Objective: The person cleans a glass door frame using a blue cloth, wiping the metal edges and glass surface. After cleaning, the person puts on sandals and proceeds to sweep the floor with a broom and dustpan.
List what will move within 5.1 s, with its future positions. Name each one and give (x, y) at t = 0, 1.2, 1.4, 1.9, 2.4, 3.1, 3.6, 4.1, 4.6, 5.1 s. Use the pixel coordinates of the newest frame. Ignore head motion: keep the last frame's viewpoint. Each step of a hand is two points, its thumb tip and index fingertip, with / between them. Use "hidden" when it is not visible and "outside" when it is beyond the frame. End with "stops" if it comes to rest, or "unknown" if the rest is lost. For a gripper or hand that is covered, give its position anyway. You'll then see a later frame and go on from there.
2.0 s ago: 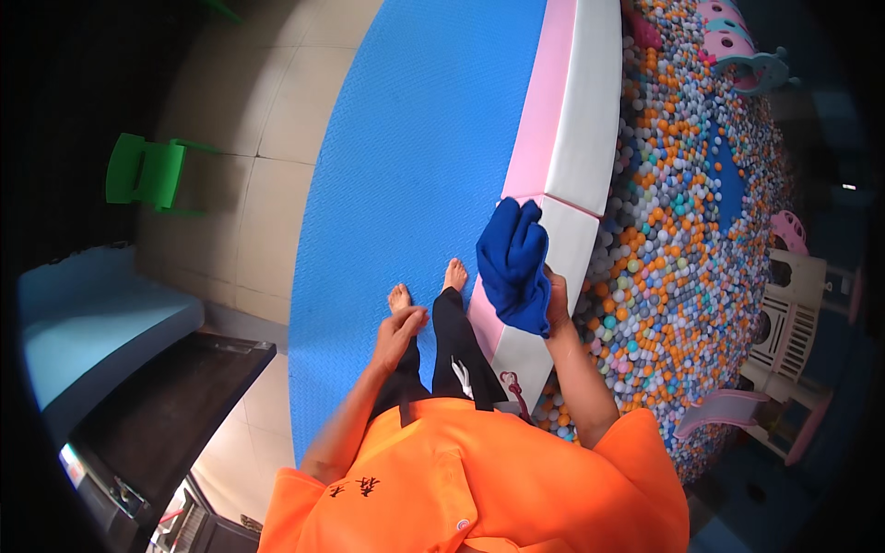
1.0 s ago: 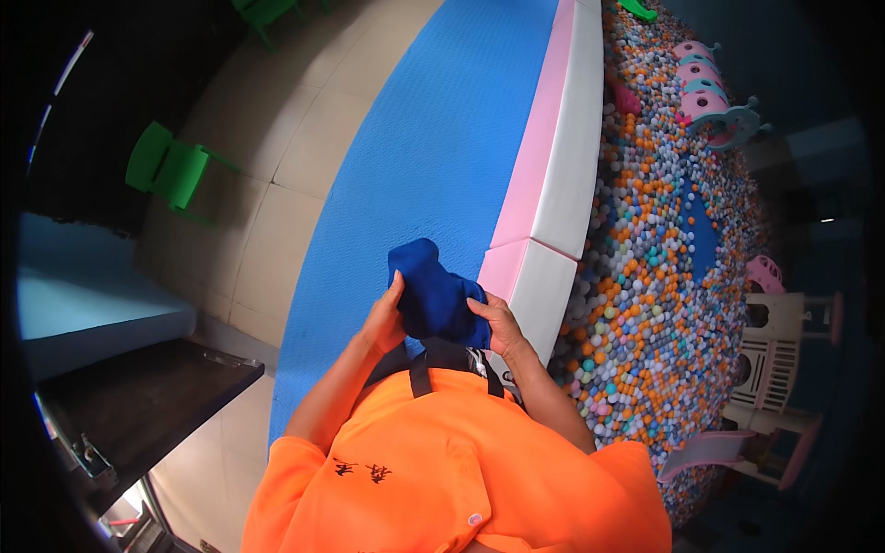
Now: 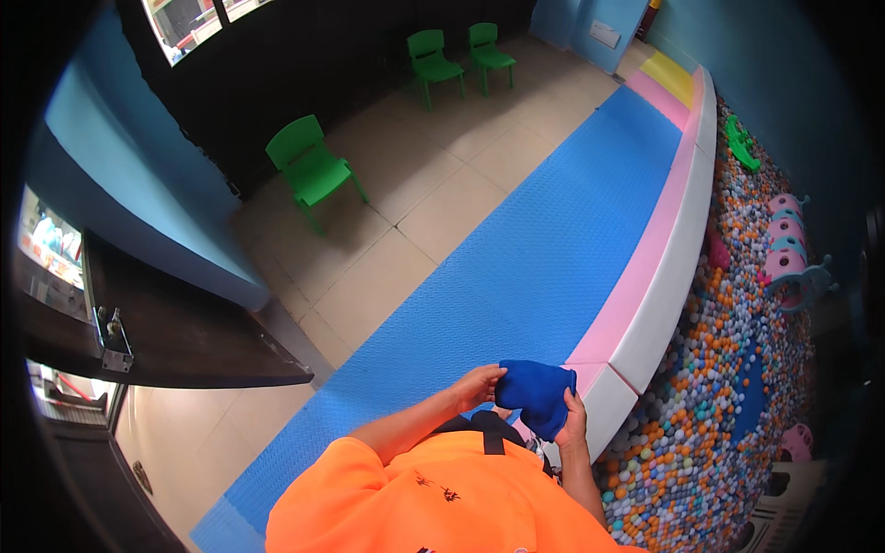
blue cloth: (536, 394) (530, 321) (510, 330) (464, 368) (362, 444) (260, 483) (210, 470) (169, 469) (159, 459) (142, 426)
left hand: (507, 369)/(505, 374) (506, 320)/(508, 317) (493, 335)/(490, 330) (446, 381)/(444, 374) (354, 462)/(354, 452) (282, 498)/(281, 494) (209, 483)/(213, 468) (169, 472)/(172, 461) (152, 463)/(155, 454) (133, 429)/(139, 422)
right hand: (567, 387)/(558, 376) (547, 296)/(534, 295) (524, 300)/(509, 303) (471, 337)/(460, 342) (357, 419)/(355, 419) (237, 480)/(241, 483) (207, 473)/(212, 472) (167, 473)/(172, 469) (144, 332)/(153, 325) (137, 274)/(149, 263)

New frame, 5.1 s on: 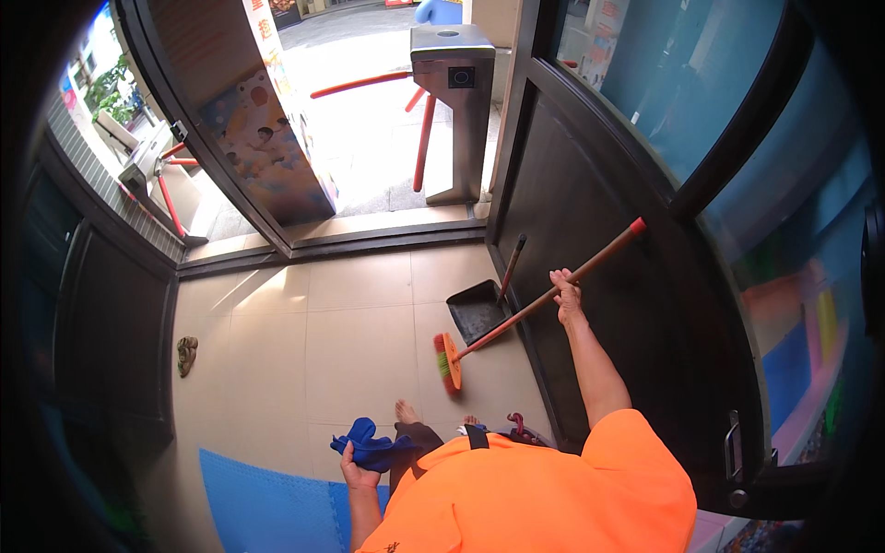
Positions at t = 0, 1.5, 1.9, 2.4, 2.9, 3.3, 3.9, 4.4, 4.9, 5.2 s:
blue cloth: (372, 447) (513, 156) (578, 177) (529, 124) (509, 236) (402, 315) (386, 326) (371, 320) (385, 308) (427, 315)
orange broom with long handle: (534, 306) (535, 327) (539, 330) (535, 332) (540, 314) (532, 303) (515, 249) (507, 269) (460, 269) (460, 269)
left hand: (346, 442)/(361, 432) (516, 134)/(519, 130) (579, 190)/(590, 172) (545, 144)/(554, 124) (504, 225)/(510, 221) (397, 298)/(400, 302) (378, 319)/(382, 321) (366, 312)/(367, 317) (424, 290)/(420, 272) (436, 291)/(432, 289)
right hand: (553, 274)/(561, 268) (548, 314)/(543, 316) (559, 318)/(553, 321) (556, 321)/(550, 323) (550, 297)/(545, 298) (534, 284)/(529, 290) (512, 226)/(513, 231) (517, 244)/(517, 249) (455, 231)/(459, 245) (451, 214)/(448, 226)

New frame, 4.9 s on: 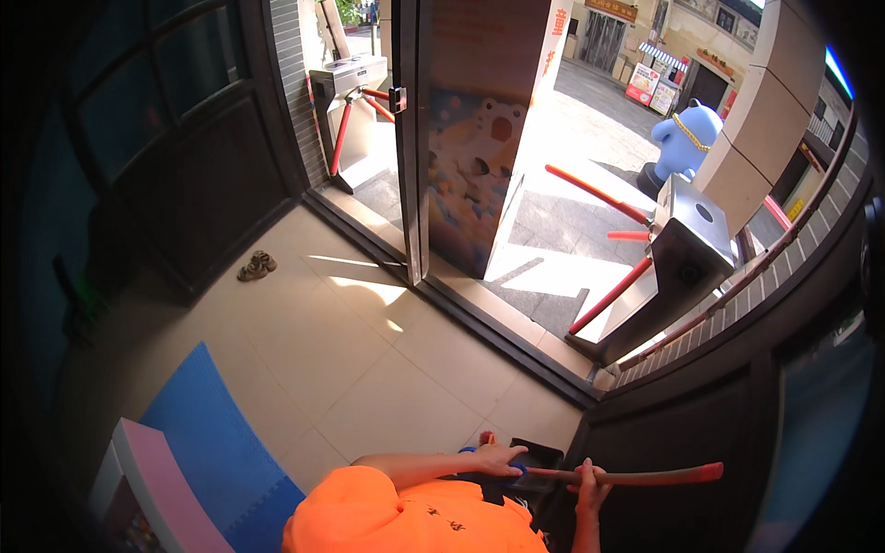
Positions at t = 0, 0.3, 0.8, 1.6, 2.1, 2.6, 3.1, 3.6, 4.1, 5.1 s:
blue cloth: (473, 455) (501, 484) (486, 470) (384, 514) outside outside (342, 519) (343, 543) (348, 524) (349, 528)
orange broom with long handle: (560, 474) (565, 477) (550, 479) (593, 475) (593, 475) (581, 482) (551, 481) (541, 445) (559, 466) (595, 449)
left hand: (519, 472)/(527, 448) (526, 475)/(523, 464) (529, 489)/(523, 478) (383, 496)/(376, 499) (389, 547)/outside outside (342, 513)/(335, 511) (342, 534)/(338, 536) (351, 518)/(343, 519) (361, 522)/(344, 524)
right hand: (589, 461)/(581, 470) (605, 473)/(593, 473) (544, 505)/(557, 487) (592, 477)/(594, 472) (599, 477)/(599, 474) (588, 486)/(593, 484) (585, 505)/(582, 489) (579, 461)/(576, 452) (578, 472)/(582, 470) (599, 461)/(599, 456)

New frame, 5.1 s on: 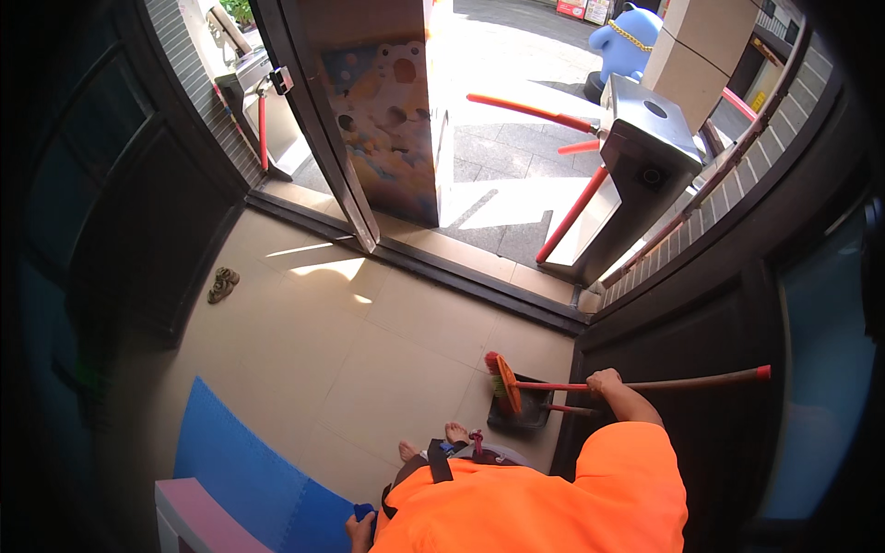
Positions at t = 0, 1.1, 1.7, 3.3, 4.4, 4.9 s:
blue cloth: (365, 517) (325, 439) (257, 390) (183, 249) (158, 127) (113, 192)
orange broom with long handle: (586, 387) (550, 409) (550, 409) hidden hidden hidden
left hand: (374, 509)/(361, 514) (308, 438)/(311, 429) (238, 390)/(244, 381) (176, 248)/(177, 244) (75, 281)/(70, 280) (71, 274)/(67, 272)
right hand: (597, 396)/(597, 390) (367, 410)/(361, 389) (260, 394)/(272, 393) (181, 245)/(190, 253) (155, 120)/(153, 118) (111, 184)/(109, 182)

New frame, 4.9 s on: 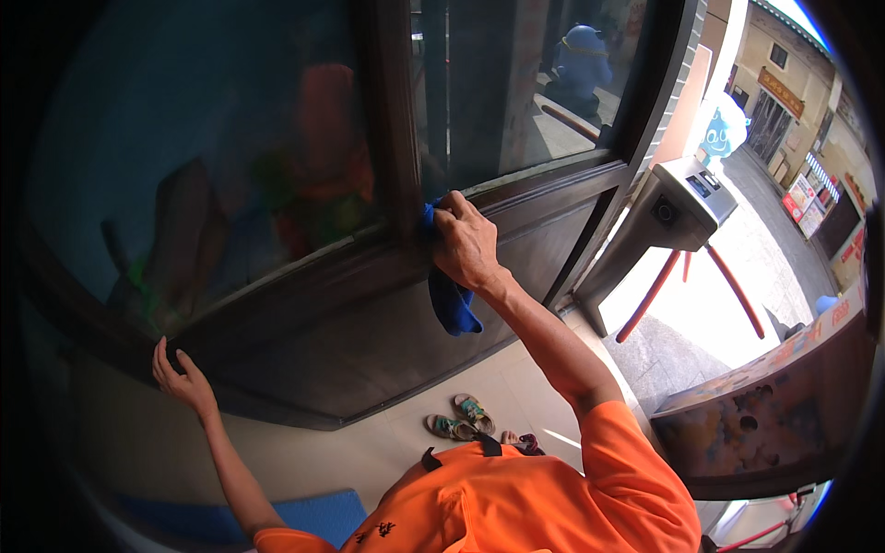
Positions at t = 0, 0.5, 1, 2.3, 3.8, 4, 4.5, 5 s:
blue cloth: (447, 276) (438, 270) (295, 315) (237, 387) (205, 400) (191, 406) (208, 398) (391, 286)
left hand: (174, 353)/(163, 340) (176, 360)/(165, 347) (133, 373)/(141, 371) (138, 388)/(149, 380) stops
right hand: (444, 238)/(437, 221) (444, 250)/(440, 228) (298, 315)/(280, 288) (230, 354)/(218, 341) (173, 376)/(166, 373) (171, 376)/(152, 375) (213, 380)/(192, 367) (408, 270)/(377, 251)

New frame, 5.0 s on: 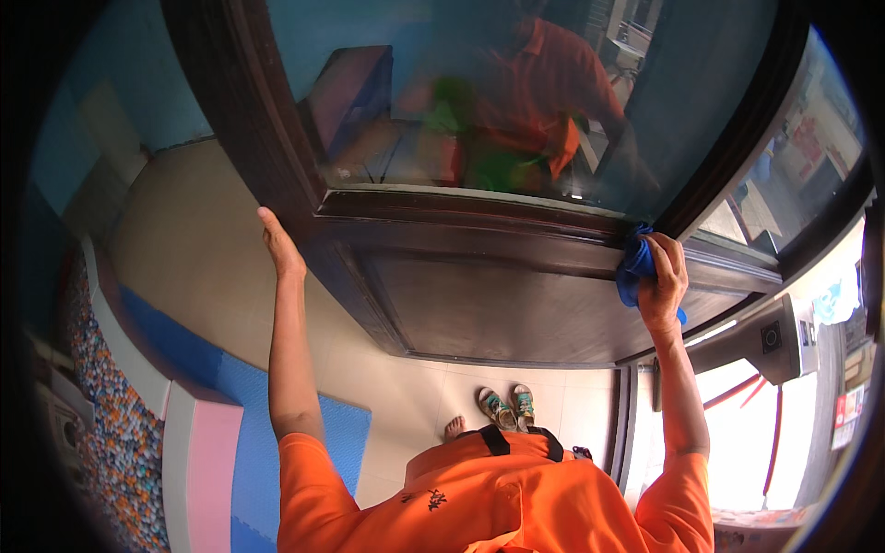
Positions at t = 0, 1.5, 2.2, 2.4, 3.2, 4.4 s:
blue cloth: (636, 270) outside (452, 214) outside (668, 267) (650, 245)
left hand: (262, 208)/(274, 206) (268, 216)/(290, 216) (268, 207)/(283, 203) (257, 213)/(270, 209) (259, 207)/(272, 206) (246, 208)/(256, 207)
right hand: (653, 265)/(648, 237) outside (416, 165)/(416, 158) unknown

